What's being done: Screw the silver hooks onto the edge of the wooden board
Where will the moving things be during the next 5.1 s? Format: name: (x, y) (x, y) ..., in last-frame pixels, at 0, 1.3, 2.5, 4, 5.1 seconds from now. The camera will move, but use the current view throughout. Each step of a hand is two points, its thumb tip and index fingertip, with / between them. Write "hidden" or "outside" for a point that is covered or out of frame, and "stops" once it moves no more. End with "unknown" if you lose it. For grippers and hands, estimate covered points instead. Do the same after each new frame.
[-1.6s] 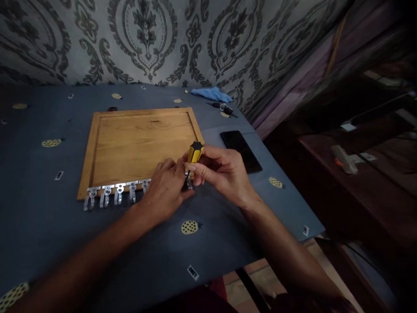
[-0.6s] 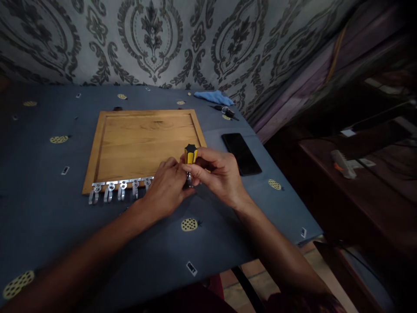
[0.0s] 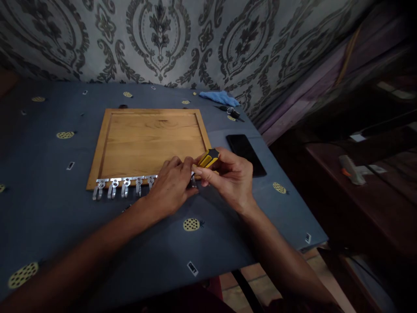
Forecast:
yellow and black screwdriver: (205, 163) (213, 159) (219, 157) (218, 156) (214, 154)
right hand: (189, 171)/(199, 168) (204, 163)/(203, 157) (204, 158)/(213, 162) (204, 157)/(212, 164) (199, 157)/(211, 163)

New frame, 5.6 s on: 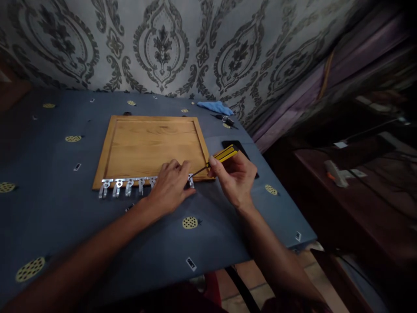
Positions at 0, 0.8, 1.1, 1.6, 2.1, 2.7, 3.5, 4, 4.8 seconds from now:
yellow and black screwdriver: (218, 159) (211, 162) (210, 162) (201, 158) (198, 157) (221, 155) (208, 161) (209, 162) (216, 160)
right hand: (207, 158)/(214, 164) (198, 166)/(202, 162) (202, 167)/(201, 164) (192, 165)/(191, 156) (184, 165)/(195, 164) (214, 151)/(219, 153) (200, 164)/(199, 160) (196, 165)/(203, 165) (209, 160)/(209, 163)

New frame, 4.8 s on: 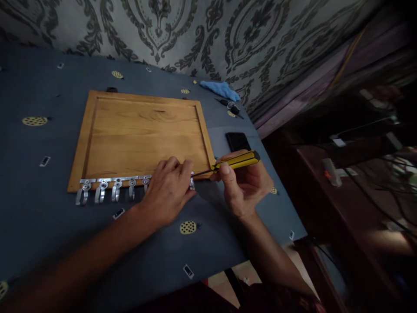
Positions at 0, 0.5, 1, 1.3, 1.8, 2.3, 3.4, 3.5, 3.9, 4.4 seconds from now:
yellow and black screwdriver: (229, 164) (223, 167) (223, 169) (251, 167) (227, 166) (226, 167) (232, 168) (227, 166) (223, 165) (222, 168)
right hand: (220, 163)/(219, 167) (209, 171)/(210, 162) (203, 173)/(210, 171) (231, 165)/(231, 164) (214, 166)/(216, 168) (213, 169)/(210, 156) (217, 166)/(218, 168) (214, 167)/(214, 169) (218, 168)/(210, 161) (208, 171)/(218, 174)

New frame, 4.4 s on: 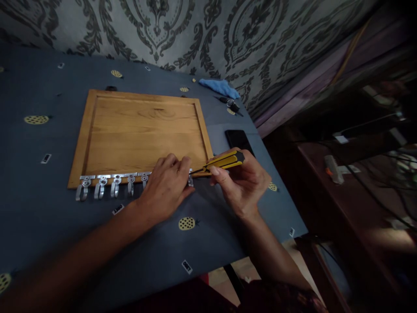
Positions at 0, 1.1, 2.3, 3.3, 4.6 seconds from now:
right hand: (205, 167)/(216, 169) (208, 172)/(209, 168) (199, 172)/(210, 169) (217, 165)/(211, 158) (214, 169)/(214, 159)

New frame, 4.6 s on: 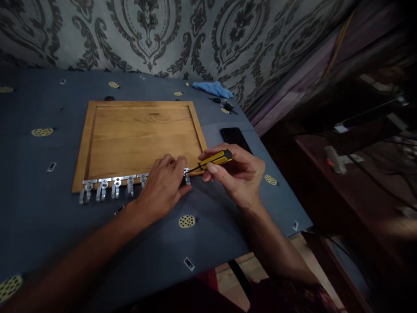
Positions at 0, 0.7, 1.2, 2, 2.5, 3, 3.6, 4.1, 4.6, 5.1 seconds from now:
right hand: (204, 164)/(204, 155) (203, 163)/(204, 157) (199, 167)/(205, 162) (203, 165)/(206, 159) (205, 163)/(203, 155) (201, 165)/(206, 164) (213, 157)/(217, 158) (205, 162)/(208, 160) (199, 166)/(197, 156) (204, 160)/(213, 155)

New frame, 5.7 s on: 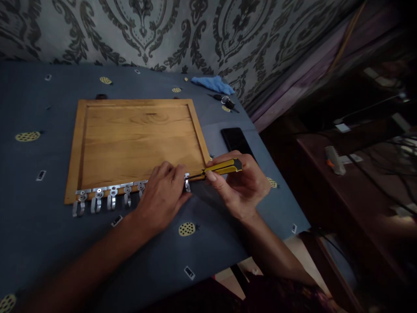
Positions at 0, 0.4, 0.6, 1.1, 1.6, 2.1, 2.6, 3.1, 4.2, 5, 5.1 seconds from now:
yellow and black screwdriver: (216, 170) (215, 170) (214, 171) (215, 171) (215, 171) (233, 169) (220, 168) (213, 168) (218, 170) (237, 171) (231, 171)
right hand: (206, 172)/(213, 170) (200, 178)/(201, 167) (201, 178)/(200, 171) (195, 178)/(204, 170) (197, 178)/(201, 176) (211, 170)/(215, 169) (206, 172)/(207, 172) (200, 176)/(199, 166) (211, 173)/(206, 153) (225, 172)/(226, 166) (221, 171)/(223, 166)

